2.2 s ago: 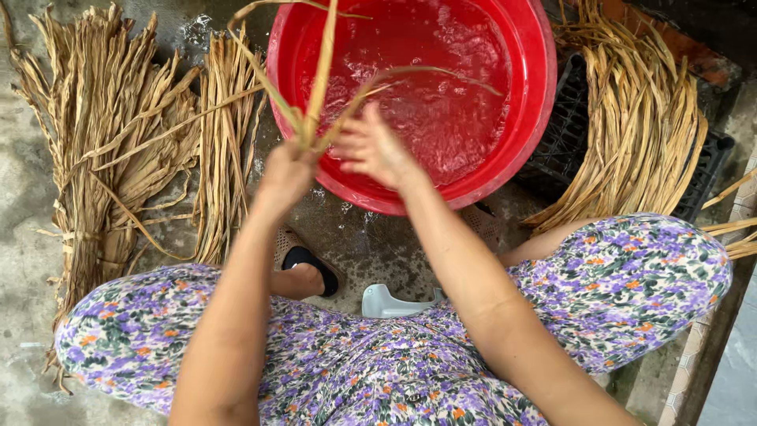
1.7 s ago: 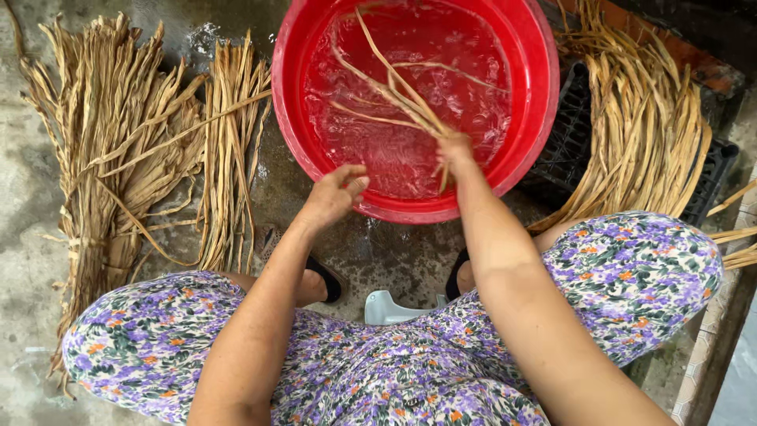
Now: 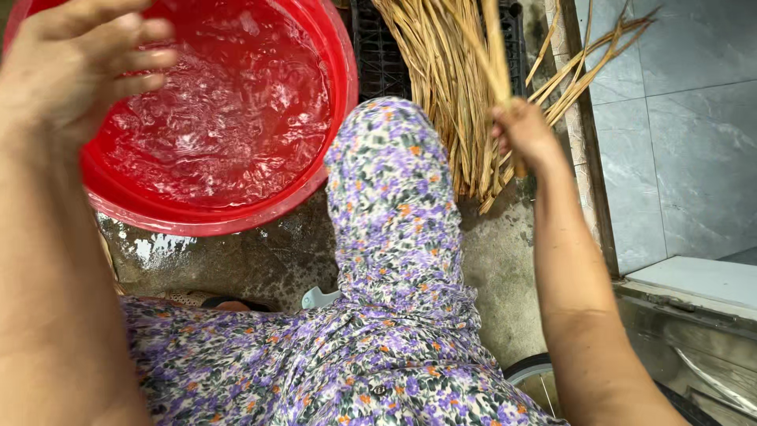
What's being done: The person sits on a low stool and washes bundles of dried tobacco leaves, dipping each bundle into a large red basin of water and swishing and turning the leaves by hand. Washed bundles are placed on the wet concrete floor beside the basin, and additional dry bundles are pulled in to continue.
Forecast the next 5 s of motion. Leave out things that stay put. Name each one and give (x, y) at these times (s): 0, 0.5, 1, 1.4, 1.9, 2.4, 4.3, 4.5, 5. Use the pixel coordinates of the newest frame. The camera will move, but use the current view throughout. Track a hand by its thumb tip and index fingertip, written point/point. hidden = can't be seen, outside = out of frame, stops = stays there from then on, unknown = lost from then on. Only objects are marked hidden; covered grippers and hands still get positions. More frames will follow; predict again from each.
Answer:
small bunch of dried leaves: (494, 59) (557, 93) hidden hidden hidden hidden hidden hidden hidden
bunch of long dried leaves: (46, 246) (46, 246) (46, 246) (46, 246) (46, 246) (73, 238) (209, 88) (210, 92) (200, 102)
left hand: (129, 23)/(140, 5) outside (76, 292)/(44, 292) (79, 286)/(67, 285) (64, 276)/(63, 282) (143, 294)/(117, 283) (121, 66)/outside (207, 160)/(185, 150) (220, 177)/(219, 181)
right hand: (496, 110)/(492, 117) (512, 121)/(524, 125) (360, 11)/outside (314, 112)/(298, 82) (305, 120)/(291, 89) (297, 125)/(284, 95) (265, 86)/(282, 55) (275, 100)/(294, 86) (286, 132)/(297, 133)

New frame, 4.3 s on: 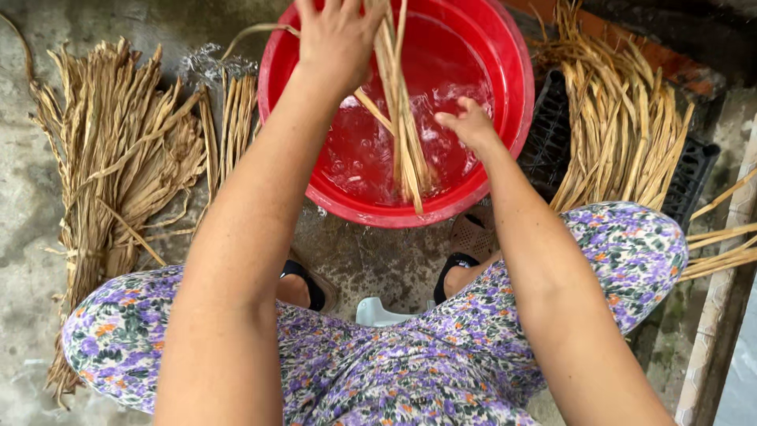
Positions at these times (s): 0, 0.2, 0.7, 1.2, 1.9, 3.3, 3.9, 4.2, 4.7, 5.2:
bunch of long dried leaves: (397, 101) (392, 101) (376, 105) (380, 100) (369, 121) (379, 119) (383, 146) (368, 138) (350, 117) (359, 115)
left hand: (349, 60)/(373, 8) (360, 153)/(346, 137) (356, 168)/(352, 170) (386, 161)/(393, 163) (302, 173)/(316, 171) (335, 160)/(331, 151) (333, 205)/(346, 201) (307, 202)/(314, 205) (240, 150)/(259, 166) (314, 169)/(323, 178)
right hand: (434, 114)/(460, 94) (433, 127)/(454, 122) (426, 156)/(434, 161) (394, 141)/(392, 157) (440, 94)/(428, 105) (345, 150)/(341, 154) (446, 89)/(438, 94) (380, 116)/(381, 123) (478, 92)/(454, 100) (402, 121)/(396, 130)

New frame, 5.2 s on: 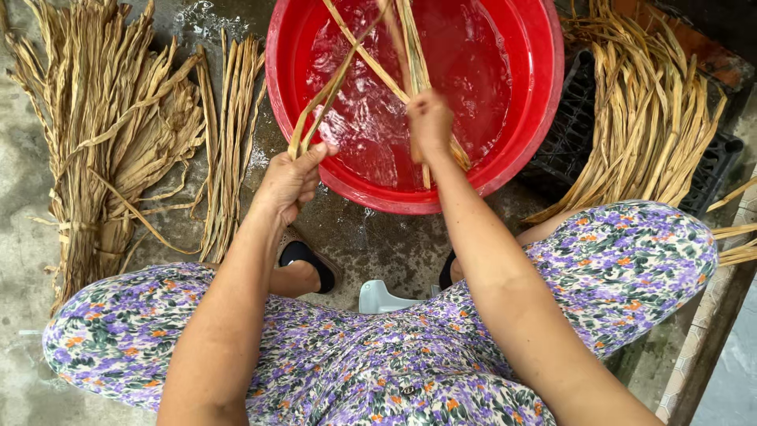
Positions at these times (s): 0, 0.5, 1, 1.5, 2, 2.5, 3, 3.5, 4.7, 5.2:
bunch of long dried leaves: (373, 89) (374, 82) (379, 79) (376, 109) (322, 93) (342, 75) (357, 93) (369, 95) (233, 35) (333, 75)
left hand: (323, 145)/(332, 155) (332, 151)/(339, 146) (348, 141)/(350, 145) (306, 161)/(310, 168) (199, 122)/(207, 124) (296, 124)/(295, 139) (328, 139)/(333, 135) (352, 147)/(350, 150) (209, 95)/(223, 94) (323, 142)/(325, 140)
right hand: (414, 96)/(407, 106) (397, 152)/(396, 155) (356, 116)/(352, 126) (485, 60)/(463, 67) (507, 54)/(485, 61) (420, 138)/(419, 131) (365, 113)/(364, 117) (397, 97)/(391, 99) (464, 87)/(461, 92) (438, 124)/(439, 126)

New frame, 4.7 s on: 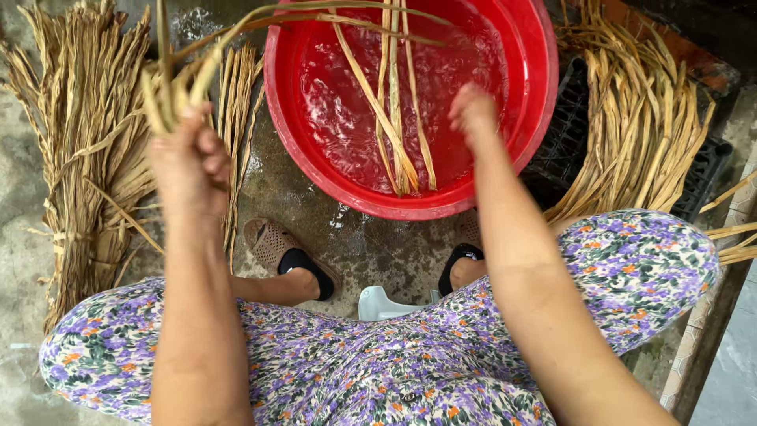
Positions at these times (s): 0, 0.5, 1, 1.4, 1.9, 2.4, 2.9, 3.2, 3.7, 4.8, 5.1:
bunch of long dried leaves: (225, 47) (325, 84) (335, 87) (349, 91) (208, 62) (313, 79) (343, 85) (354, 93) (316, 110) (342, 82) (351, 87)
left hand: (202, 107)/(216, 107) (317, 151)/(319, 148) (342, 136)/(340, 124) (337, 161)/(336, 164) (182, 106)/(185, 104) (302, 136)/(296, 144) (336, 135)/(345, 144) (348, 157)/(344, 167) (257, 171)/(264, 169) (333, 148)/(332, 141) (341, 151)/(334, 138)
right hand: (456, 93)/(453, 98) (431, 129)/(432, 131) (355, 108)/(347, 104) (382, 110)/(375, 111) (442, 83)/(432, 84) (405, 137)/(412, 149) (351, 123)/(353, 126) (369, 117)/(364, 124) (481, 81)/(478, 84) (391, 156)/(393, 149) (348, 140)/(344, 141)

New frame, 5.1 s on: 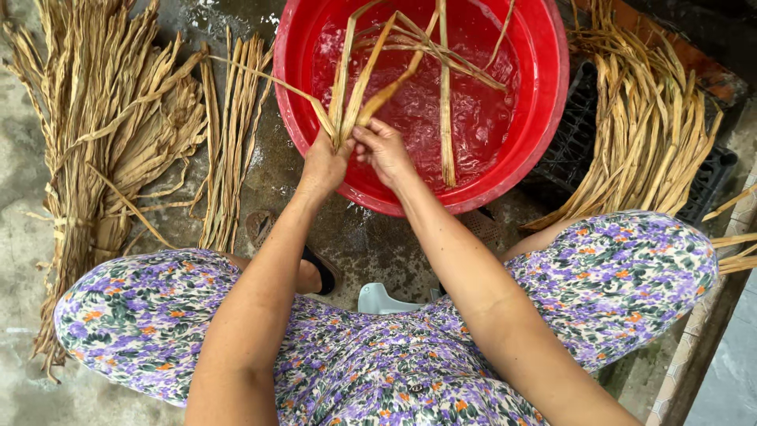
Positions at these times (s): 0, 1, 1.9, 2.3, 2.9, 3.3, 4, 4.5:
bunch of long dried leaves: (361, 77) (349, 91) (354, 76) (359, 79) (367, 90) (305, 81) (358, 57) (392, 73)
left hand: (349, 142)/(342, 128) (257, 160)/(256, 159) (351, 143)/(346, 133) (362, 135)/(361, 127) (352, 165)/(345, 164) (200, 133)/(192, 120) (367, 135)/(364, 132) (397, 159)/(392, 160)
right hand: (356, 131)/(351, 131) (531, 40)/(517, 49) (386, 121)/(384, 124) (385, 102)/(381, 116) (416, 95)/(404, 107) (503, 70)/(492, 81) (372, 118)/(360, 118) (411, 141)/(410, 144)

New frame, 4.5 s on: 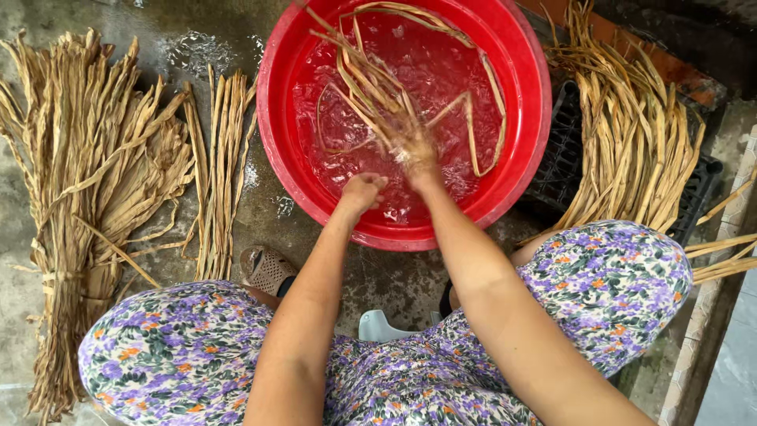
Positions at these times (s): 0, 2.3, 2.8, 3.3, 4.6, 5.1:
thin bunch of long dried leaves: (222, 168) (222, 168) (222, 168) (227, 179) hidden (372, 104)
left hand: (389, 178)/(384, 178) (153, 179)/(151, 171) (255, 225)/(210, 214) (267, 230)/(247, 230) unknown

